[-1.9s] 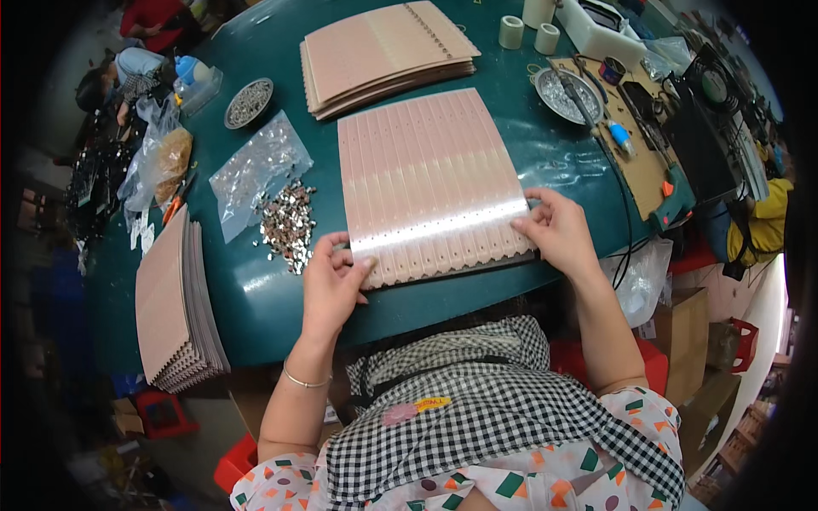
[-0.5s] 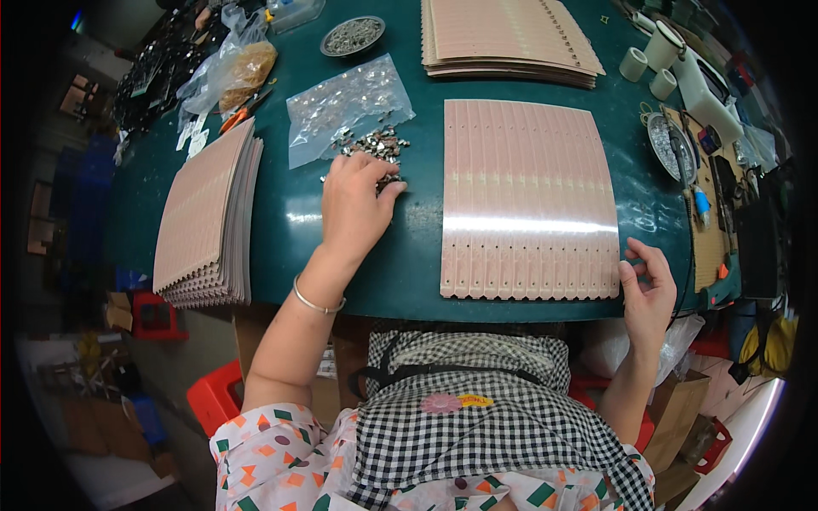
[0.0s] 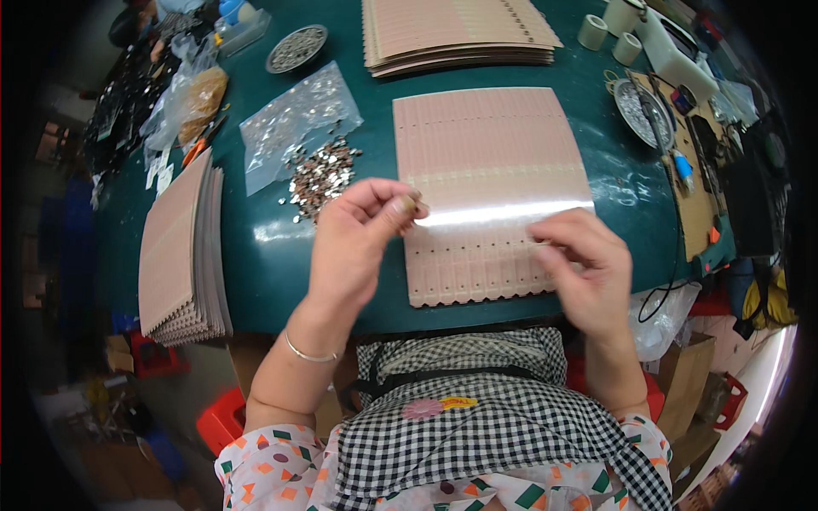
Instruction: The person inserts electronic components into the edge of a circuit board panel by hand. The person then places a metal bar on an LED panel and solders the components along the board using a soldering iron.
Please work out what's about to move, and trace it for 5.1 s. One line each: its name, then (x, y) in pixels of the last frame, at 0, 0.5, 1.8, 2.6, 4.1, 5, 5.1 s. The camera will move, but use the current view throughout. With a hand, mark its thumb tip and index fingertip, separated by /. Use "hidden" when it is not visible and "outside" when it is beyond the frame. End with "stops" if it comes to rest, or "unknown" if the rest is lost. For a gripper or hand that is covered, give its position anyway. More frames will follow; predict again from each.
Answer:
small metal component: (419, 199) (518, 254) (589, 234) hidden hidden hidden hidden
small metal component: hidden hidden (340, 178) (509, 278) (580, 232) hidden hidden
small metal component: hidden hidden hidden hidden (409, 227) (515, 286) (539, 268)
left hand: (408, 200)/(412, 196) (487, 261)/(488, 243) (332, 180)/(329, 174) (491, 278)/(487, 261) (401, 236)/(398, 223) (500, 296)/(500, 280) (475, 280)/(478, 266)
right hand: (539, 250)/(531, 231) (525, 256)/(528, 251) (600, 234)/(599, 227) (514, 277)/(512, 267) (590, 232)/(592, 226) (519, 288)/(525, 280) (541, 272)/(548, 266)

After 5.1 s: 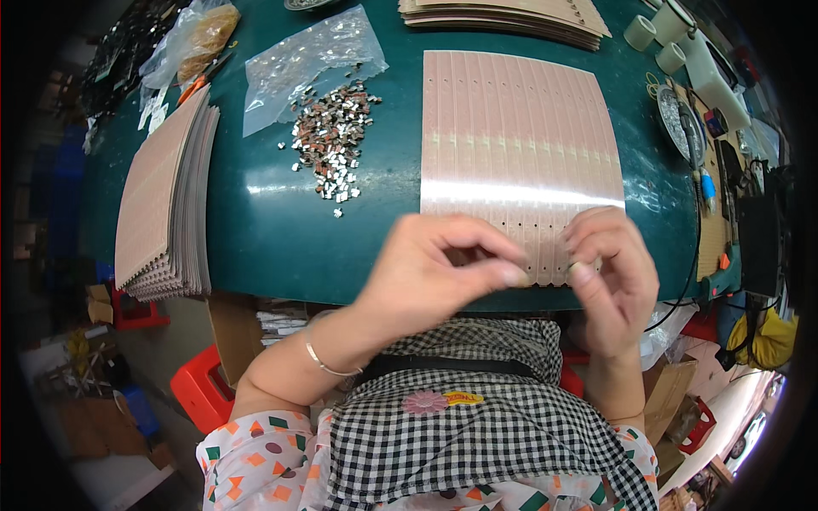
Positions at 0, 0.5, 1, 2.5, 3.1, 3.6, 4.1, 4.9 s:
small metal component: (570, 262) (599, 233) (599, 227) hidden hidden hidden hidden hidden
small metal component: hidden hidden hidden hidden hidden hidden (391, 215) (436, 230)
left hand: (498, 263)/(502, 248) (339, 148)/(334, 139) (347, 147)/(343, 139) (519, 252)/(516, 214) (417, 227)/(403, 204) (353, 196)/(349, 194) (386, 213)/(378, 199) (428, 232)/(431, 222)
right hand: (571, 267)/(580, 261) (606, 239)/(613, 231) (606, 234)/(612, 225) (539, 264)/(545, 251) (591, 239)/(597, 234) (587, 231)/(594, 227) stops

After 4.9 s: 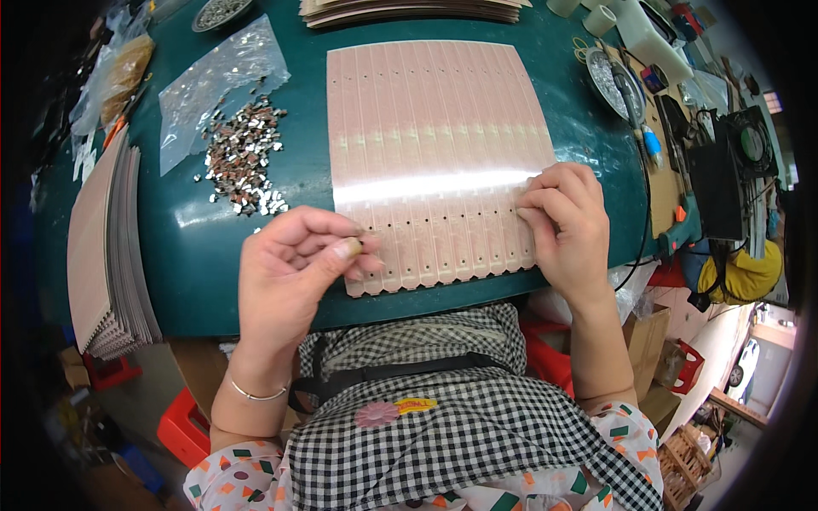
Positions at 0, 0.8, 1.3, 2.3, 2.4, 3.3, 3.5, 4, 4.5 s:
small metal component: (359, 239) (522, 206) (515, 213) hidden hidden hidden hidden hidden hidden
left hand: (351, 243)/(353, 231) (289, 209)/(285, 188) (281, 208)/(274, 196) (460, 281)/(458, 240) (459, 279)/(458, 240) (302, 204)/(292, 198) (283, 208)/(277, 196) (289, 210)/(283, 197) (280, 203)/(276, 193)
right hand: (530, 211)/(533, 204) (533, 216)/(542, 206) (527, 218)/(533, 211) (460, 282)/(480, 271) (470, 272)/(476, 258) (521, 210)/(527, 203) (508, 202)/(512, 194) (509, 212)/(515, 206) (507, 212)/(513, 206)

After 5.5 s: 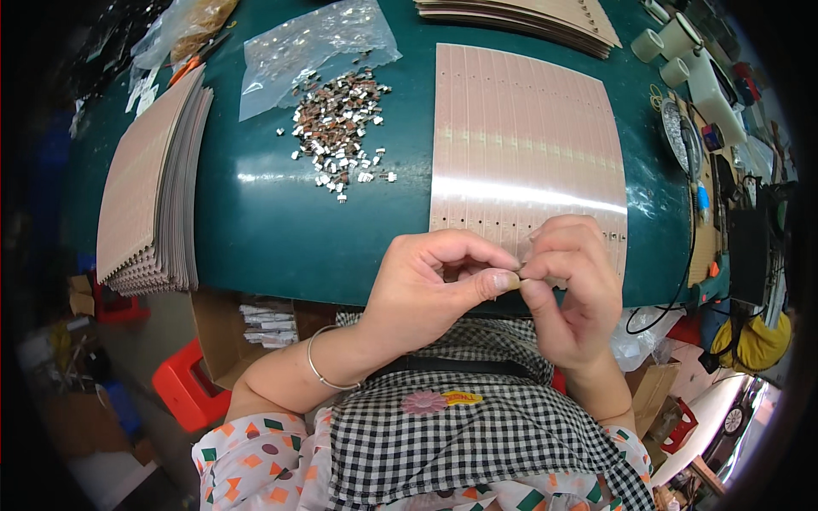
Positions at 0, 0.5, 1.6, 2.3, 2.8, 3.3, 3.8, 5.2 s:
small metal component: (519, 275) (553, 228) hidden hidden hidden hidden hidden hidden
left hand: (501, 277)/(502, 262) (377, 191)/(375, 174) (503, 272)/(505, 253) (527, 247)/(511, 216) (492, 233)/(483, 213) (376, 179)/(366, 167) (375, 196)/(364, 189) (364, 218)/(366, 204)
right hand: (522, 273)/(533, 268) (562, 232)/(570, 228) (524, 264)/(525, 251) (532, 258)/(533, 246) (549, 242)/(549, 232) (563, 231)/(564, 225) (553, 232)/(557, 227) (558, 222)/(564, 216)

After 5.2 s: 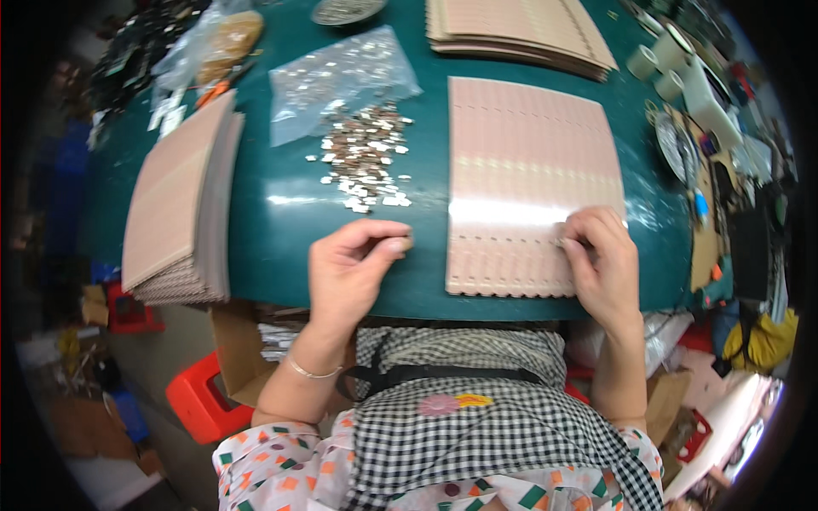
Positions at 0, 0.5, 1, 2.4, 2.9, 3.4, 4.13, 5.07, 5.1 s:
small metal component: (410, 235) (428, 252) (432, 253) (544, 247) hidden hidden hidden hidden hidden
small metal component: hidden hidden hidden (418, 205) (454, 251) (472, 281) (480, 289) (531, 253) (529, 255)
left hand: (401, 242)/(403, 230) (420, 258)/(422, 245) (425, 259)/(426, 248) (406, 213)/(407, 203) (437, 252)/(442, 242) (465, 279)/(455, 263) (474, 286)/(469, 267) (401, 229)/(403, 218) (402, 230)/(403, 220)
right hand: (571, 245)/(575, 239) (566, 251)/(569, 246) (560, 249)/(564, 241) (552, 248)/(556, 243) (547, 259)/(550, 252) (488, 292)/(492, 278) (488, 297)/(497, 286) (528, 261)/(540, 259) (529, 261)/(540, 258)

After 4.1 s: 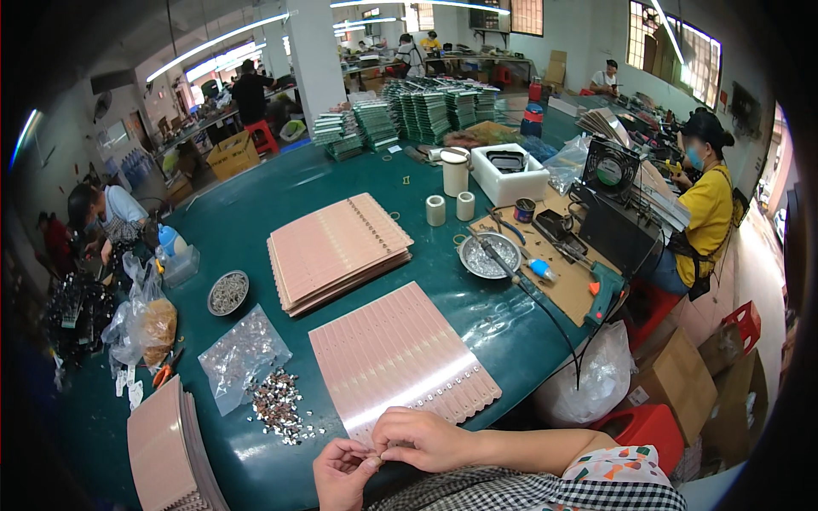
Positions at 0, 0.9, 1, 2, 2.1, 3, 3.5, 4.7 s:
small metal component: (378, 455) (399, 417) (399, 419) (404, 410) (405, 410) hidden hidden hidden
left hand: (376, 455)/(365, 446) (324, 442)/(319, 435) (324, 443)/(320, 436) (322, 440)/(319, 434) (323, 440)/(320, 434) (372, 457)/(365, 449) (313, 412)/(309, 410) (361, 444)/(372, 443)
right hand: (384, 457)/(384, 448) (403, 422)/(406, 417) (404, 421)/(406, 416) (411, 410)/(408, 406) (412, 410)/(409, 406) (384, 456)/(380, 451) (400, 411)/(397, 407) (375, 447)/(368, 440)

